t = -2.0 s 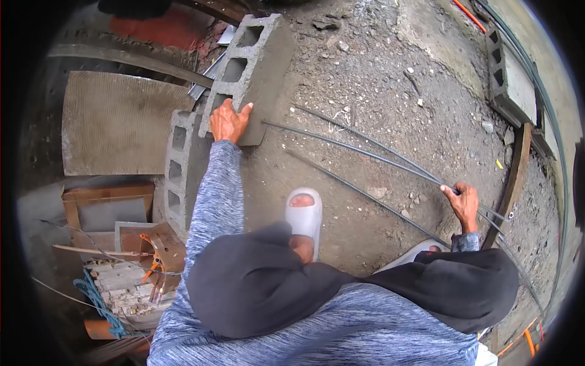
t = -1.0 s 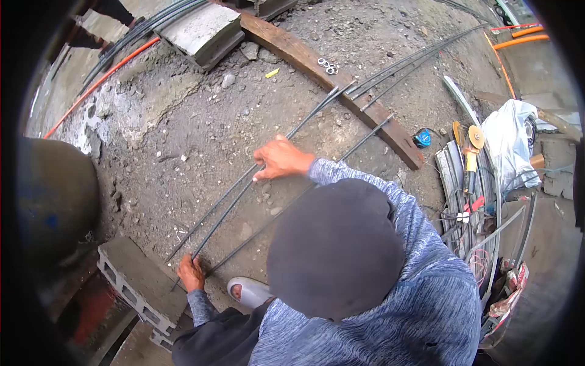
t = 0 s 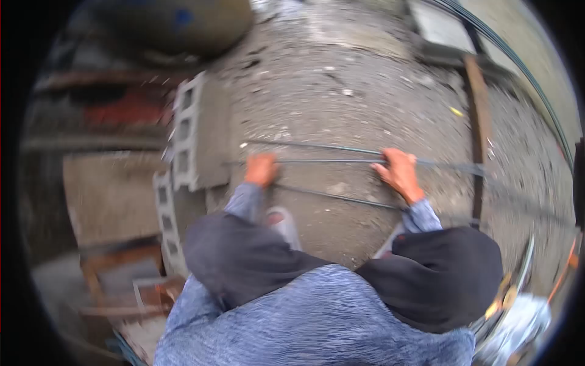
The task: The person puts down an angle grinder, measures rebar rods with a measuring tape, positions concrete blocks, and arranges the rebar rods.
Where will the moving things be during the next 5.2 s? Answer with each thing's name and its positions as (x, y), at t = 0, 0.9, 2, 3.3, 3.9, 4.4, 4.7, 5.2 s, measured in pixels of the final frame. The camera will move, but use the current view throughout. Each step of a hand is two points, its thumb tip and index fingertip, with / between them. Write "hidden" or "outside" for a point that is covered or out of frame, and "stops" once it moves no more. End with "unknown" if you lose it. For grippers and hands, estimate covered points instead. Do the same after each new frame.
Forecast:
gray hollow concrete block: (174, 220) (141, 225) (163, 214) (130, 175) (147, 156) (154, 155) (164, 141) (187, 134)
pair of short rebar rods: (352, 156) (324, 150) (276, 148) stops
left hand: (276, 166)/(271, 162) (168, 243)/(168, 247) (178, 226)/(183, 233) (160, 199)/(158, 212) (166, 165)/(168, 176) (169, 162)/(169, 172) (169, 158)/(181, 168) (267, 138)/(269, 134)
right hand: (375, 166)/(384, 159) (374, 171)/(376, 150) (319, 127)/(322, 112) (149, 152)/(153, 142) (164, 121)/(170, 110) (168, 120)/(175, 107) (151, 99)/(156, 86) (439, 178)/(450, 159)

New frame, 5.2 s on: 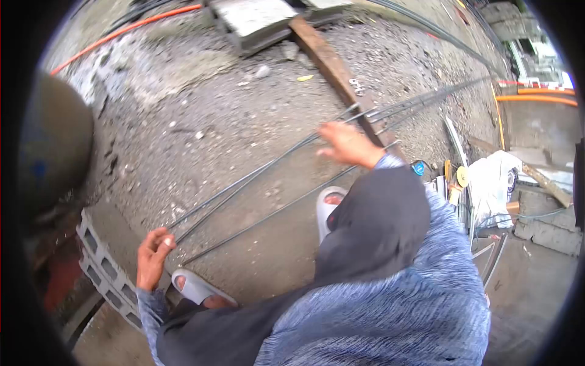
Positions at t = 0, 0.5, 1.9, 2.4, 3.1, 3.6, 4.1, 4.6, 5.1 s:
pair of short rebar rods: (265, 167) (289, 153) (278, 152) (279, 152) (288, 169) (285, 170) (260, 187) (289, 167) (281, 151)
left hand: (165, 238)/(164, 230) (226, 236)/(209, 225) (214, 192)/(209, 189) (213, 193)/(208, 192) (230, 215)/(225, 214) (230, 216)/(225, 214) (231, 216)/(226, 213) (230, 216)/(225, 213) (219, 189)/(211, 187)
right hand: (321, 153)/(320, 130) (295, 151)/(294, 147) (287, 149)/(289, 146) (287, 149)/(291, 146) (304, 170)/(306, 166) (304, 169)/(307, 165) (305, 167)/(306, 162) (305, 170)/(309, 165) (294, 145)/(297, 141)

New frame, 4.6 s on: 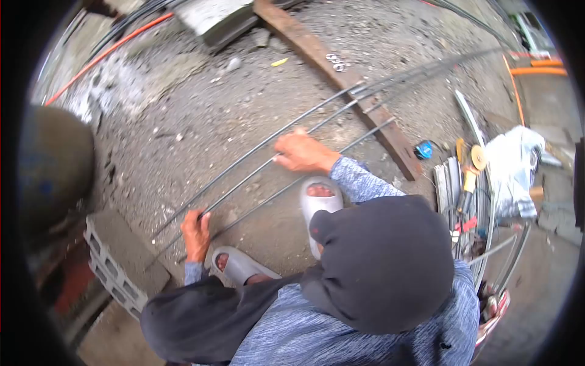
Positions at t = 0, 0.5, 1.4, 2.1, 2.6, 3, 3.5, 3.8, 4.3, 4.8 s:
pair of short rebar rods: (261, 160) (247, 145) (247, 151) (244, 148) (239, 149) (240, 148) (228, 158) (213, 145) (212, 138) (207, 148)
single short rebar rod: (292, 185) (292, 185) (292, 185) (292, 185) (292, 185) (287, 185) (288, 186) (284, 179) (267, 163) (262, 161)
left hand: (207, 215)/(203, 212) (196, 189)/(189, 187) (194, 199)/(191, 204) (183, 206)/(182, 211) (182, 206)/(183, 210) (182, 205)/(183, 210) (181, 204)/(181, 211) (178, 201)/(173, 198) (175, 197)/(173, 198) (176, 194)/(171, 201)
right hand: (277, 162)/(284, 155) (264, 135)/(268, 130) (259, 151)/(262, 134) (255, 150)/(259, 133) (256, 150)/(257, 132) (318, 177)/(323, 165) (317, 178)/(323, 168) (310, 172)/(319, 161) (282, 160)/(291, 150) (283, 152)/(291, 142)

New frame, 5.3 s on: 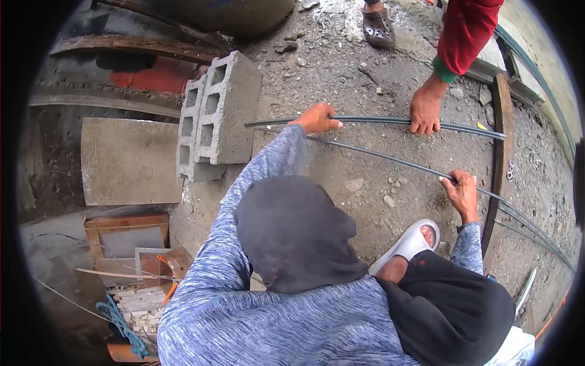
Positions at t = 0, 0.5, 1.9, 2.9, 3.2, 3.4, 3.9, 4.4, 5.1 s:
pair of short rebar rods: (379, 120) (389, 121) (393, 115) (390, 100) stops
single short rebar rod: (402, 162) (400, 157) (388, 149) (391, 203) (387, 199) (392, 200) stops
blue tape measure: (489, 282) (489, 282) (489, 282) (488, 279) (506, 273) (449, 221) (400, 210) (462, 241) (466, 235)
left hand: (341, 126)/(330, 121) (340, 123)/(326, 124) (329, 136)/(330, 119) (372, 198)/(365, 193) (385, 193)/(387, 183) (408, 200)/(407, 196) (305, 162)/(304, 165) (275, 147)/(273, 151) (360, 112)/(352, 104)
right hand: (442, 180)/(450, 182) (426, 169)/(435, 169) (424, 167)/(431, 166) (483, 280)/(495, 273) (516, 271)/(511, 263) (436, 221)/(439, 219) (394, 217)/(402, 203) (459, 243)/(461, 239) (463, 237)/(466, 234)

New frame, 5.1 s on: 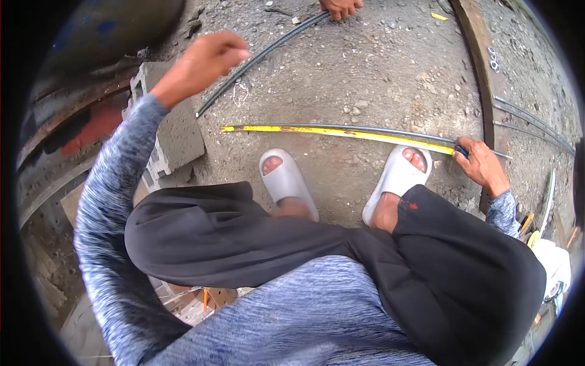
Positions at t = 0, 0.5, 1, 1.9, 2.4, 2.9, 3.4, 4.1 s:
single short rebar rod: (375, 130) (387, 133) (389, 130) (394, 133) (382, 132) (371, 110) (354, 58) outside
blue tape measure: (462, 151) (465, 152) (543, 178) (541, 174) (542, 186) (544, 203) (536, 217) (553, 221)
left hand: (248, 56)/(242, 53) (404, 141)/(395, 133) (407, 138)/(392, 135) (402, 138)/(387, 135) (398, 133)/(379, 134) (380, 113)/(362, 116) (361, 68)/(347, 66) (438, 150)/(421, 141)
right hand: (459, 155)/(462, 149) (460, 156)/(463, 150) (533, 175)/(537, 175) (530, 172)/(535, 172) (533, 187)/(539, 186) (537, 204)/(545, 187) (527, 221)/(533, 213) (539, 227)/(543, 207)

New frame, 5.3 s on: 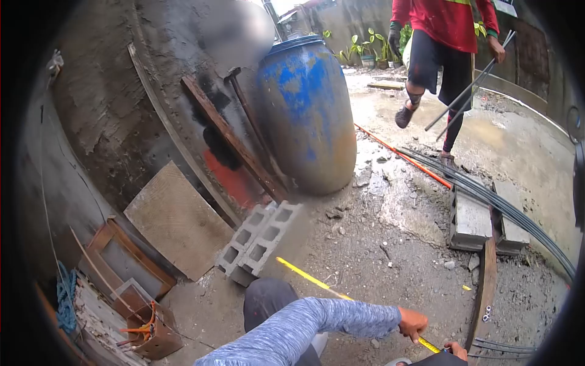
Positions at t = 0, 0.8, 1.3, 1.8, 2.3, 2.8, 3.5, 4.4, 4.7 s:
blue tape measure: (446, 350) (451, 351) (458, 358) (441, 334) (419, 305) (423, 328) hidden hidden hidden
left hand: (414, 341)/(409, 336) (411, 318)/(405, 310) (419, 323)/(427, 309) unknown
right hand: (442, 353)/(444, 346) (442, 350)/(449, 342) (451, 359)/(463, 350) unknown

